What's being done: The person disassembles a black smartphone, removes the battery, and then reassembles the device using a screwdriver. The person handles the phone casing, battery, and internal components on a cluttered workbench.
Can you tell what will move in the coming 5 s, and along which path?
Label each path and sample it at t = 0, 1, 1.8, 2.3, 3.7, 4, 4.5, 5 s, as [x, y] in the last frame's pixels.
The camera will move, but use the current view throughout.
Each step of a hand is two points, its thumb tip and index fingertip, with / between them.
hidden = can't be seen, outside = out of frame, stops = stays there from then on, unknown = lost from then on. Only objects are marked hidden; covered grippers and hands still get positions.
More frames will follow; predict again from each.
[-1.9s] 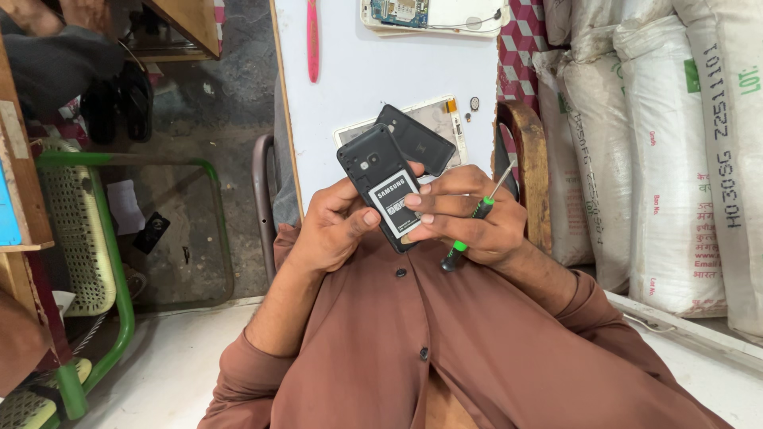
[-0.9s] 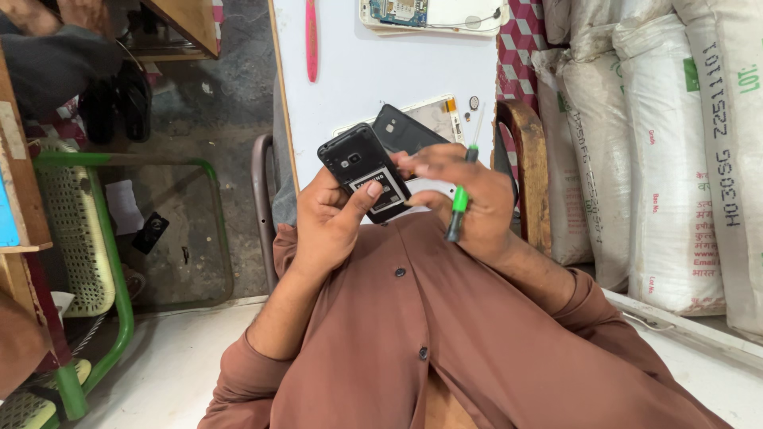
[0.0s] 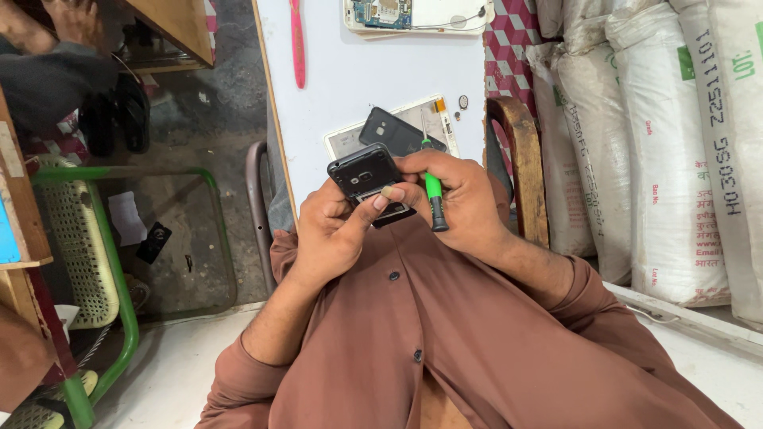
black Samsung keypad phone: [371, 184] [357, 173] [355, 163] [353, 163] [329, 161] [333, 162] [333, 163] [321, 149]
Samsung phone battery: [383, 203] [370, 192] [371, 190] [425, 158] [421, 88] [402, 75] stops
green and black screwdriver: [432, 179] [439, 178] [432, 177] [478, 166] [465, 89] [443, 61] [490, 65] [441, 150]
left hand: [381, 198]/[382, 179] [370, 190]/[368, 161] [369, 188]/[360, 142] [348, 180]/[354, 133] [345, 170]/[318, 139] [347, 170]/[322, 140] [348, 170]/[324, 140] [305, 154]/[328, 132]
right hand: [392, 191]/[393, 166] [387, 203]/[391, 163] [390, 198]/[388, 178] [445, 153]/[439, 148] [431, 91]/[432, 75] [417, 70]/[413, 55] [453, 54]/[459, 41] [403, 183]/[409, 146]

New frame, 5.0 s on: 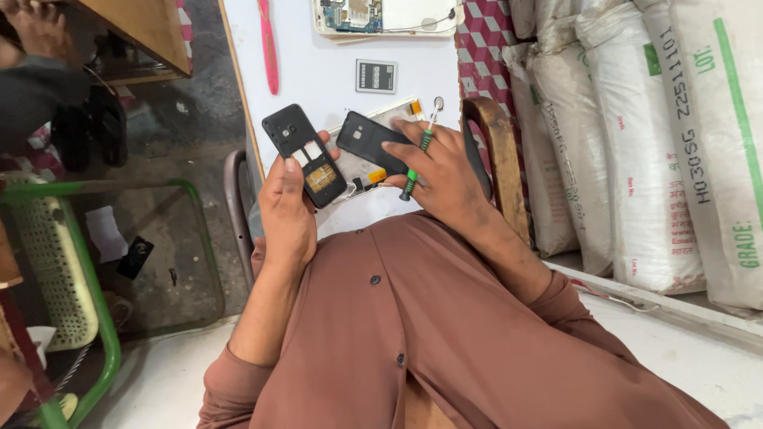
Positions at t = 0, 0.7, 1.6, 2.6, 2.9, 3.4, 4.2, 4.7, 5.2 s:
black Samsung keypad phone: [304, 155] [319, 158] [359, 150] [397, 189] [393, 187] [392, 182] [393, 167] [402, 161] [382, 173]
black phone back cover: [377, 143] [393, 146] [354, 154] [405, 187] [399, 185] [395, 182] [395, 168] [401, 162] [377, 175]
green and black screwdriver: [422, 150] [450, 145] [428, 165] [468, 147] [455, 151] [445, 153] [459, 144] [467, 143] [429, 174]
left hand: [289, 160]/[311, 138] [301, 167]/[327, 138] [381, 175]/[352, 118] [397, 204]/[408, 165] [403, 210]/[396, 179] [390, 198]/[391, 173] [375, 185]/[369, 164] [377, 187]/[361, 156] [369, 180]/[362, 154]
right hand: [387, 184]/[390, 148] [404, 159]/[411, 133] [385, 206]/[383, 175] [422, 196]/[426, 170] [418, 181]/[417, 157] [406, 180]/[405, 166] [417, 173]/[417, 150] [433, 161]/[432, 146] [398, 189]/[396, 175]

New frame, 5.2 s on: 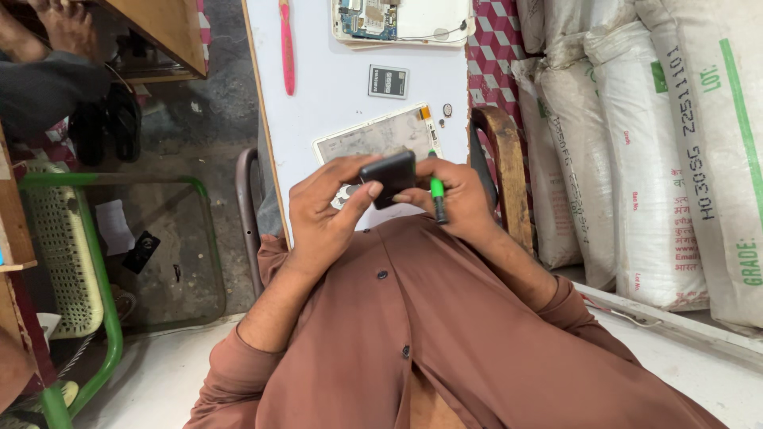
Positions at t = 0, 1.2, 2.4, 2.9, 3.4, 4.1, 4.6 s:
black Samsung keypad phone: [390, 178] [400, 192] [383, 169] [374, 169] [356, 167] [338, 164] [340, 164]
black phone back cover: [390, 179] [400, 193] hidden [374, 167] [356, 167] [339, 163] [341, 162]
green and black screwdriver: [435, 181] [479, 164] [465, 164] [455, 181] [438, 185] stops
left hand: [378, 184]/[373, 158] [391, 208]/[380, 183] [371, 197]/[337, 125] [355, 170]/[335, 125] [372, 184]/[309, 106] [326, 160]/[311, 110] [332, 158]/[311, 109]
right hand: [404, 194]/[403, 180] [447, 186]/[448, 174] [435, 176]/[434, 137] [416, 199]/[420, 180] [399, 214]/[398, 194] [388, 200]/[397, 185] [388, 208]/[395, 192]

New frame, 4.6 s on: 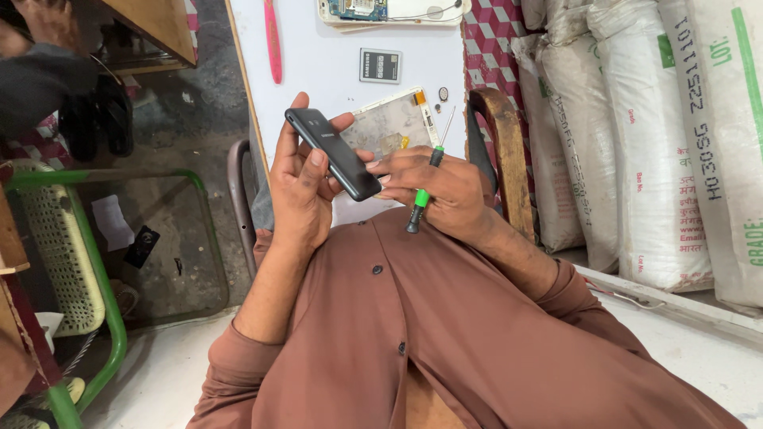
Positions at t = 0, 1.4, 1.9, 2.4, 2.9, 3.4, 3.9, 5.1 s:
black Samsung keypad phone: [333, 154] [299, 168] [329, 155] [328, 145] [330, 144] [333, 145] [336, 150] [344, 166]
black phone back cover: [334, 153] [299, 168] [329, 155] [330, 144] [332, 143] [336, 143] [337, 150] [346, 166]
green and black screwdriver: [430, 173] [517, 144] [425, 179] [401, 171] [401, 170] [403, 169] [403, 182] [413, 191]
left hand: [323, 148]/[301, 98] [293, 164]/[274, 114] [351, 179]/[287, 105] [348, 158]/[292, 92] [349, 153]/[289, 83] [353, 162]/[301, 93] [356, 168]/[305, 98] [363, 193]/[307, 108]
right hand: [383, 198]/[390, 181] [551, 139]/[496, 121] [398, 174]/[382, 158] [373, 192]/[361, 166] [373, 190]/[362, 164] [375, 194]/[366, 167] [378, 198]/[372, 181] [387, 209]/[373, 184]

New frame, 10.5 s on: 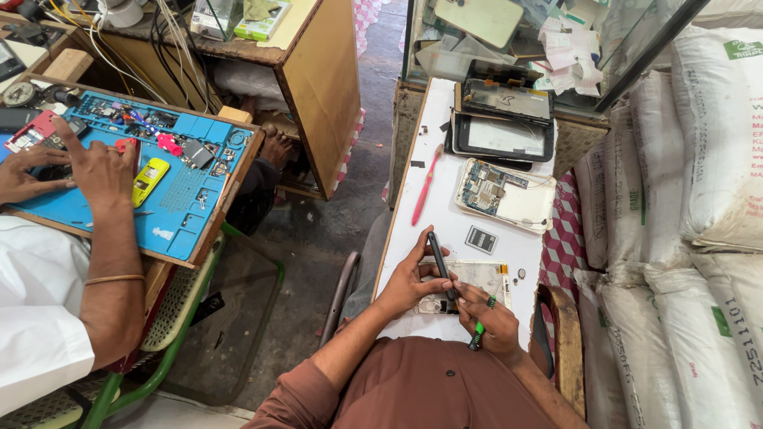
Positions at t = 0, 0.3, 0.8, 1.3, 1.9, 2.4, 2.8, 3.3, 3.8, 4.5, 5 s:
right hand: [460, 305]/[463, 302] [461, 305]/[463, 304] [459, 307]/[460, 300] [458, 308]/[458, 299] [456, 309]/[457, 292] [454, 310]/[454, 301] [455, 308]/[459, 304] [455, 305]/[458, 302] [455, 304]/[459, 303] [454, 308]/[458, 295] [459, 307]/[458, 286]

